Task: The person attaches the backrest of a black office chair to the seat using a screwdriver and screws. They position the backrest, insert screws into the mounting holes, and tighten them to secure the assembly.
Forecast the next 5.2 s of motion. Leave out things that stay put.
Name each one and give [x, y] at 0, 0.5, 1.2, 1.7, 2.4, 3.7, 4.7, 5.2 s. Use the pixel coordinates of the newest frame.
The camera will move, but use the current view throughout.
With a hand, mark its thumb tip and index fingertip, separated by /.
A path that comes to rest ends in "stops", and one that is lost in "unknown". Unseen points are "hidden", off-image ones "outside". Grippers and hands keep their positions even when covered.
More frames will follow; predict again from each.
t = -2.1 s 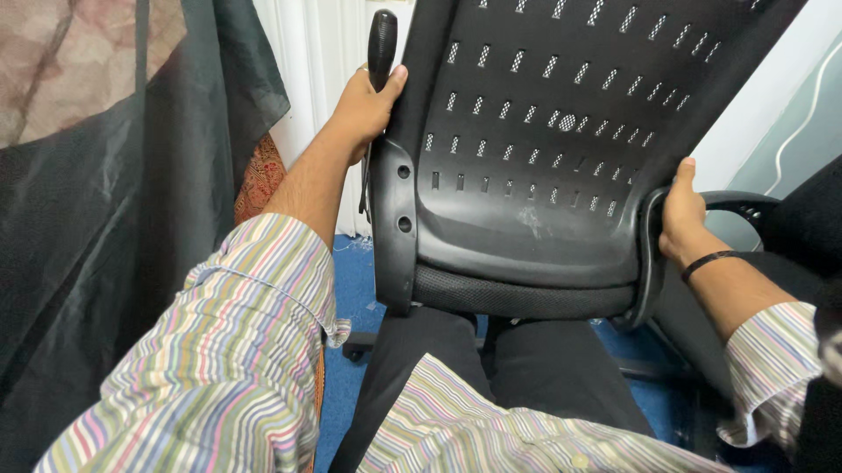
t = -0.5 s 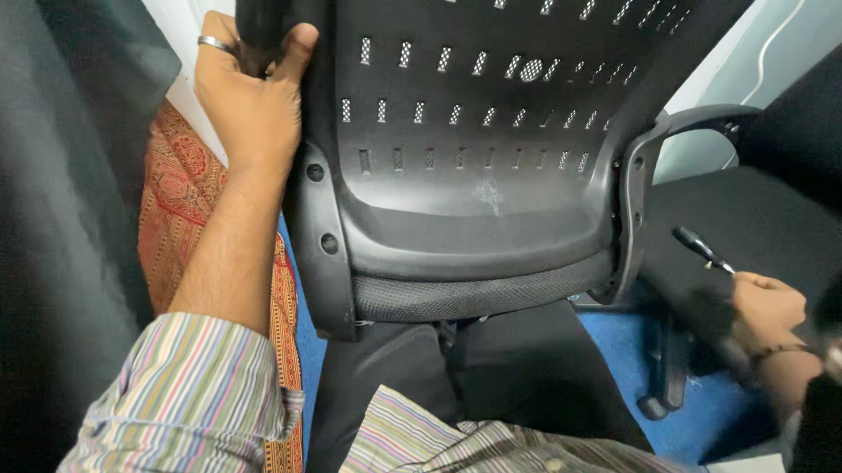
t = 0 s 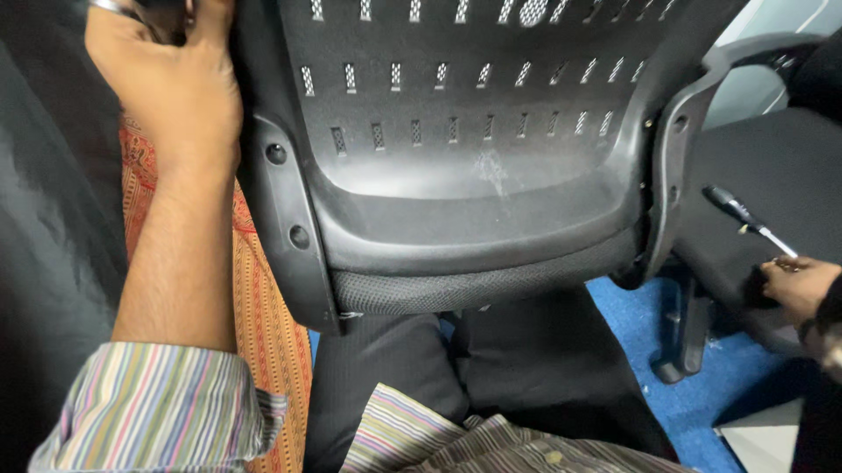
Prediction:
black perforated chair backrest: [474, 85] [465, 75] [456, 37] [451, 21] [459, 28] [456, 15] outside outside
long black-handled screwdriver: [164, 20] [155, 5] outside outside outside outside [327, 280] [319, 277]
small metal screw: hidden hidden [402, 165] [261, 147] [255, 139] [269, 139] [240, 136] [244, 136]
left hand: outside outside outside outside outside [220, 10]/outside outside outside
right hand: [750, 259]/[754, 266] [788, 230]/[790, 233] [405, 186]/[404, 173] [263, 161]/[264, 151] [250, 138]/[259, 134] outside [385, 341]/[362, 286] [373, 339]/[334, 294]

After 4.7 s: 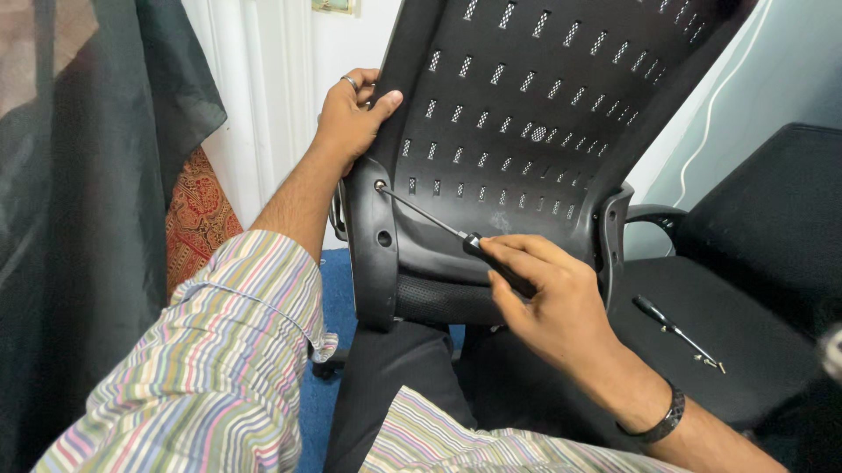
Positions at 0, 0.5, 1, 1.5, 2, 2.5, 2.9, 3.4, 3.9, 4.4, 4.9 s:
long black-handled screwdriver: [466, 239] [461, 238] [454, 247] [448, 223] [440, 231] [447, 222] [437, 246] [439, 243] [444, 221] [452, 221] [461, 221]
left hand: [397, 97]/[382, 75] [396, 97]/[385, 76] [396, 94]/[385, 74] [396, 90]/[385, 72] [402, 78]/[396, 90] [402, 69]/[402, 89] stops
right hand: [494, 274]/[486, 241] [483, 278]/[471, 245] [474, 285]/[462, 249] [473, 226]/[461, 225] [454, 239]/[447, 226] [473, 249]/[465, 218] [456, 283]/[451, 258] [458, 263]/[455, 237] [475, 259]/[460, 224] [486, 251]/[474, 205] [487, 252]/[478, 221]

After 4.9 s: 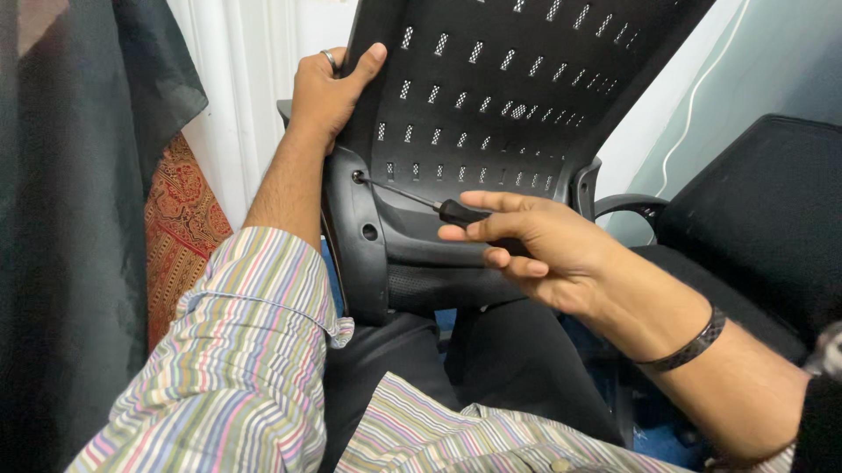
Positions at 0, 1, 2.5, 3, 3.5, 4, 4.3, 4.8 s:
black perforated chair backrest: [503, 100] [501, 122] [479, 129] stops
long black-handled screwdriver: [443, 209] [445, 220] [435, 224] [422, 236] [442, 220] [435, 222] [444, 212] [428, 234]
left hand: [384, 54]/[377, 78] [386, 55]/[373, 85] [344, 175]/[353, 177] stops
right hand: [470, 240]/[461, 209] [474, 261]/[453, 221] [455, 252]/[450, 216] [444, 254]/[436, 227] [464, 233]/[461, 209] [458, 254]/[447, 227] [475, 242]/[467, 214] [452, 264]/[432, 212]

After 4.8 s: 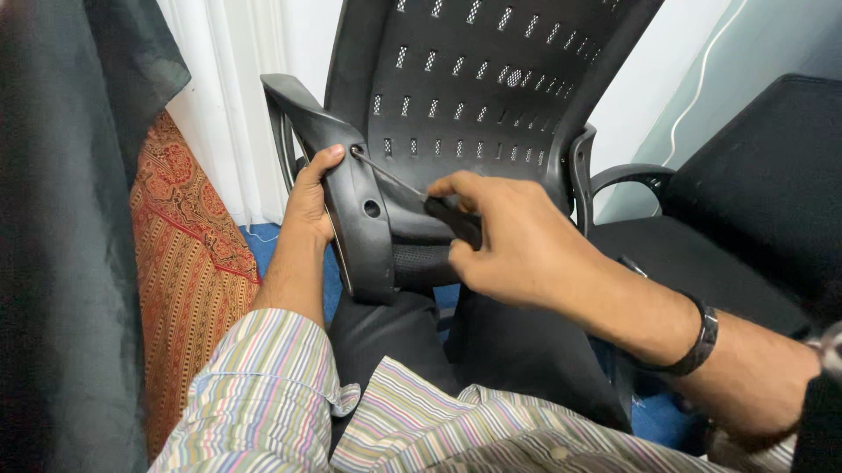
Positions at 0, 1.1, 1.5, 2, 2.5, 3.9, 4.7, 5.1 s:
black perforated chair backrest: [476, 81] [476, 81] [476, 81] [476, 81] [476, 81] [540, 64] [523, 42] [520, 35]
long black-handled screwdriver: [430, 204] [438, 211] [450, 208] [654, 193] [599, 227] [625, 226] [621, 218] [621, 220]
small metal screw: [357, 151] [356, 158] [358, 158] [383, 133] stops
left hand: [338, 151]/[353, 150] [337, 158]/[353, 157] [337, 159]/[352, 157] [343, 166]/[348, 165] [482, 124]/[470, 120] [487, 92]/[497, 96] [474, 45]/[461, 68] outside/[459, 23]
right hand: [456, 235]/[435, 181] [464, 234]/[449, 217] [479, 211]/[459, 218] [627, 199]/[621, 208] [584, 231]/[573, 236] [608, 227]/[594, 247] [602, 219]/[595, 240] [603, 221]/[594, 241]

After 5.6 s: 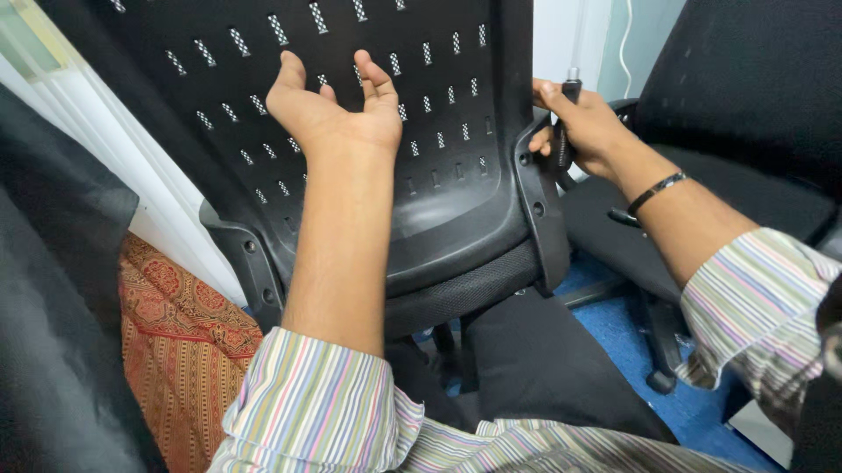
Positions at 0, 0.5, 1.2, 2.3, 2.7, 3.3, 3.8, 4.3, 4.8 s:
black perforated chair backrest: [339, 105] [336, 104] [329, 88] [335, 58] [332, 60] [333, 55] [345, 86] [345, 120] [345, 128]
long black-handled screwdriver: [570, 95] [558, 59] [586, 61] [589, 203] [586, 202] [588, 203] [696, 260] [699, 261] [713, 258]
left hand: [285, 51]/[325, 79] [524, 138]/[518, 128] [535, 131]/[542, 115] [520, 154]/[523, 115] [517, 154]/[522, 115] [520, 157]/[524, 116] [518, 161]/[526, 126] [509, 179]/[521, 147] [504, 183]/[521, 147]
right hand: [549, 90]/[530, 93] [532, 68]/[529, 78] [576, 51]/[561, 76] [551, 216]/[558, 211] [549, 217]/[555, 211] [551, 217]/[556, 212] [668, 261]/[671, 265] [686, 267]/[695, 270] [685, 267]/[688, 269]

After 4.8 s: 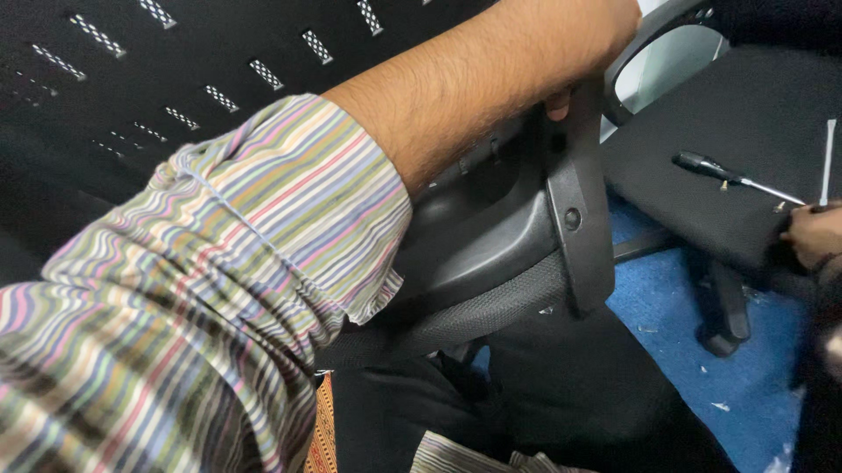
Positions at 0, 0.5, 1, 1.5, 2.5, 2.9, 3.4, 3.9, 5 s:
black perforated chair backrest: [283, 81] [271, 56] [242, 35] [250, 34] [253, 42] [250, 41] [226, 8] outside [220, 18]
long black-handled screwdriver: [822, 204] outside [655, 129] [653, 112] [647, 118] [660, 118] [768, 212] [732, 288] [782, 222]
small metal screw: hidden [771, 142] [579, 147] [571, 132] [567, 136] [567, 127] [567, 127] [563, 140] [560, 142]
left hand: [529, 147]/[557, 85] [553, 118]/[589, 46] [553, 107]/[589, 24] [551, 112]/[583, 30] [555, 111]/[580, 30] [553, 110]/[586, 25] [555, 88]/[584, 28] [556, 74]/[580, 21] [550, 92]/[575, 28]
right hand: [776, 215]/[781, 218] [769, 160]/[768, 156] [587, 150]/[595, 146] [583, 136]/[598, 136] [583, 136]/[589, 131] [595, 130]/[628, 155] [735, 258]/[743, 186] [745, 358]/[768, 266] outside/[796, 209]

